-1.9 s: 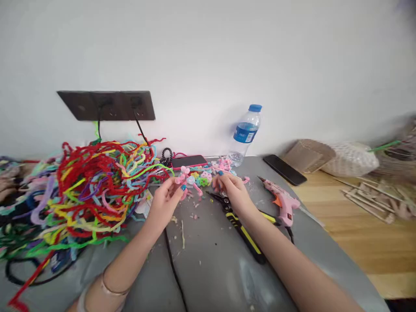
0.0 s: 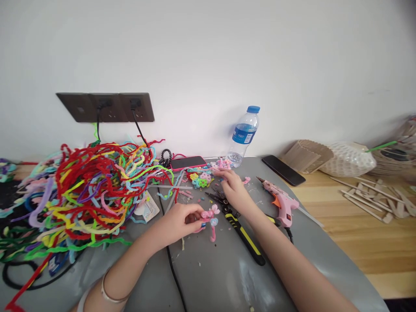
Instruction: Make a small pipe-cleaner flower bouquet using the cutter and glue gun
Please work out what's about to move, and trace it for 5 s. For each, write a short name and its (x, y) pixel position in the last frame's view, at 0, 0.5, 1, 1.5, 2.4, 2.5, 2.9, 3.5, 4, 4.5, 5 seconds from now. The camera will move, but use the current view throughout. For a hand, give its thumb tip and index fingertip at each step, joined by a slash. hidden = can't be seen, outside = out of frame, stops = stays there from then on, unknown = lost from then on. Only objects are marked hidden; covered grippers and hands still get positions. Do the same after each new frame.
pink pipe-cleaner flower piece: (211, 218) (209, 216) (194, 191) (197, 193) (195, 194) (194, 194) (193, 194) (192, 195) (187, 199) (191, 204) (188, 203)
pink pipe cleaner: hidden hidden (217, 195) (212, 196) (217, 173) (217, 173) (215, 175) (208, 186) (220, 181) (225, 178) (225, 180)
left hand: (205, 224)/(208, 225) (206, 220)/(205, 222) (194, 194)/(192, 195) (194, 198)/(195, 196) (194, 199)/(193, 198) (194, 198)/(191, 199) (195, 198)/(192, 197) (199, 199)/(189, 197) (198, 199)/(197, 204) (204, 206)/(202, 209) (202, 202)/(204, 209)
right hand: (223, 181)/(214, 175) (223, 178)/(215, 170) (216, 176)/(218, 174) (215, 177)/(219, 176) (213, 182)/(217, 182) (213, 182)/(217, 182) (211, 184)/(215, 184) (208, 186)/(210, 186) (216, 187)/(223, 192) stops

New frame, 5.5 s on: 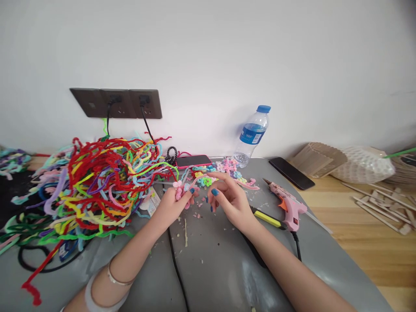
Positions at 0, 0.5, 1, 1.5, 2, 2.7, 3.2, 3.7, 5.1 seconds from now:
pink pipe-cleaner flower piece: (184, 190) (177, 187) (188, 194) (187, 193) (187, 193) (190, 197) (188, 195) (189, 196) (196, 195)
pink pipe cleaner: (218, 176) (213, 175) (230, 206) (225, 205) (204, 204) (208, 201) (209, 197) (210, 201) (212, 204)
left hand: (193, 191)/(193, 204) (187, 184)/(194, 191) (198, 195)/(200, 209) (195, 193)/(194, 208) (200, 194)/(197, 208) (205, 198)/(201, 216) (199, 196)/(199, 212) (202, 198)/(199, 215) (205, 201)/(199, 200)
right hand: (214, 189)/(206, 176) (212, 188)/(205, 189) (215, 186)/(213, 189) (214, 193)/(212, 193) (203, 209)/(207, 210) (204, 199)/(207, 202) (210, 193)/(213, 197) (209, 201)/(212, 208) (212, 207)/(214, 208)

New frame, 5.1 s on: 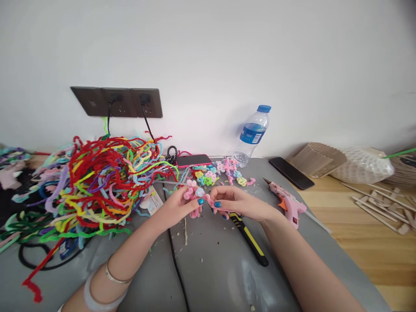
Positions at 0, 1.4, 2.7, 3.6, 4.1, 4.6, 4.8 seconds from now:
pink pipe-cleaner flower piece: (196, 194) (195, 190) (193, 190) (204, 202) (206, 217) (211, 214) (211, 214)
pink pipe cleaner: (212, 203) (213, 208) (205, 196) (229, 183) hidden hidden hidden
left hand: (205, 200)/(199, 199) (197, 190)/(191, 198) (196, 188)/(191, 196) (206, 201)/(194, 206) (206, 223)/(197, 224) (197, 208)/(202, 206) (195, 205)/(201, 205)
right hand: (212, 206)/(214, 207) (206, 194)/(209, 200) (204, 205)/(206, 207) (240, 167)/(244, 167) (237, 166)/(237, 158) (234, 171)/(233, 170) (233, 172)/(238, 176)

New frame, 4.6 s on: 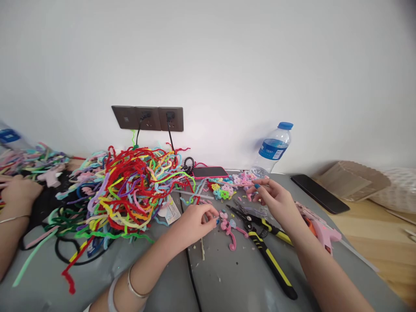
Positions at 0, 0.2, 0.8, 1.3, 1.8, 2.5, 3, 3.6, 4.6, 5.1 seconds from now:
light green pipe cleaner: (120, 236) (120, 236) (120, 236) (171, 232) (210, 169) (209, 217) (194, 219) (201, 216) (202, 211) (203, 216)
left hand: (215, 221)/(219, 220) (213, 217)/(219, 218) (168, 227)/(183, 231) (159, 230)/(156, 243) (208, 179)/(212, 190) (195, 214)/(194, 218) (162, 218)/(159, 224) (165, 220)/(159, 232) (165, 221)/(159, 238) (168, 220)/(161, 235)
right hand: (254, 186)/(253, 184) (253, 187)/(259, 191) (269, 186)/(272, 168) (275, 184)/(274, 169) (242, 195)/(234, 186) (235, 201)/(221, 218) (243, 197)/(247, 221) (251, 187)/(259, 207) (244, 188)/(247, 196) (259, 182)/(256, 179)

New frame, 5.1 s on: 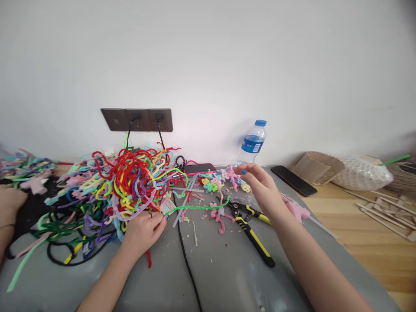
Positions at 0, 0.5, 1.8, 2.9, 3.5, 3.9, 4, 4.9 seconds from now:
light green pipe cleaner: (195, 208) (189, 210) (174, 230) stops
dark green pipe cleaner: hidden hidden (57, 154) (174, 226) (177, 222) (212, 216) (244, 209) (317, 283)
left hand: (163, 214)/(156, 229) (161, 215)/(161, 222) (80, 176)/(92, 171) (150, 224)/(148, 228) (138, 222)/(144, 223) (137, 223)/(144, 221) (135, 223)/(143, 221) (160, 214)/(162, 210)
right hand: (240, 171)/(238, 170) (246, 241)/(244, 221) (251, 239)/(251, 221) (210, 213)/(200, 235) (220, 218)/(208, 234) (267, 209)/(260, 222) (294, 210)/(291, 224) (332, 218)/(321, 225)

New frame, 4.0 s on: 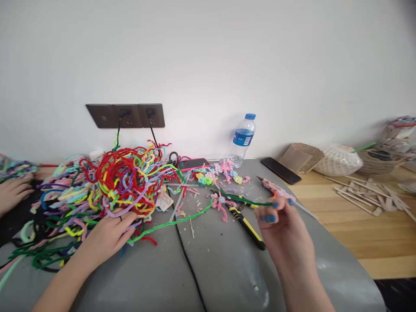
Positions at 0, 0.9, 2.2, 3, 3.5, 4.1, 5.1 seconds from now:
pink pipe-cleaner flower piece: (220, 204) (220, 204) (208, 181) (209, 181) (208, 183) (209, 182) (203, 181)
dark green pipe cleaner: (237, 199) (303, 257) (247, 214) (250, 219) (249, 220) (251, 219) (247, 224)
left hand: (131, 222)/(139, 219) (155, 210)/(157, 206) (206, 182)/(205, 180) (213, 184)/(206, 180) (213, 187)/(211, 185) unknown
right hand: (282, 196)/(279, 209) (314, 199)/(305, 207) (220, 178)/(221, 181) (214, 182)/(217, 188) (215, 182)/(217, 187) (217, 181)/(218, 188) (210, 184)/(213, 189)

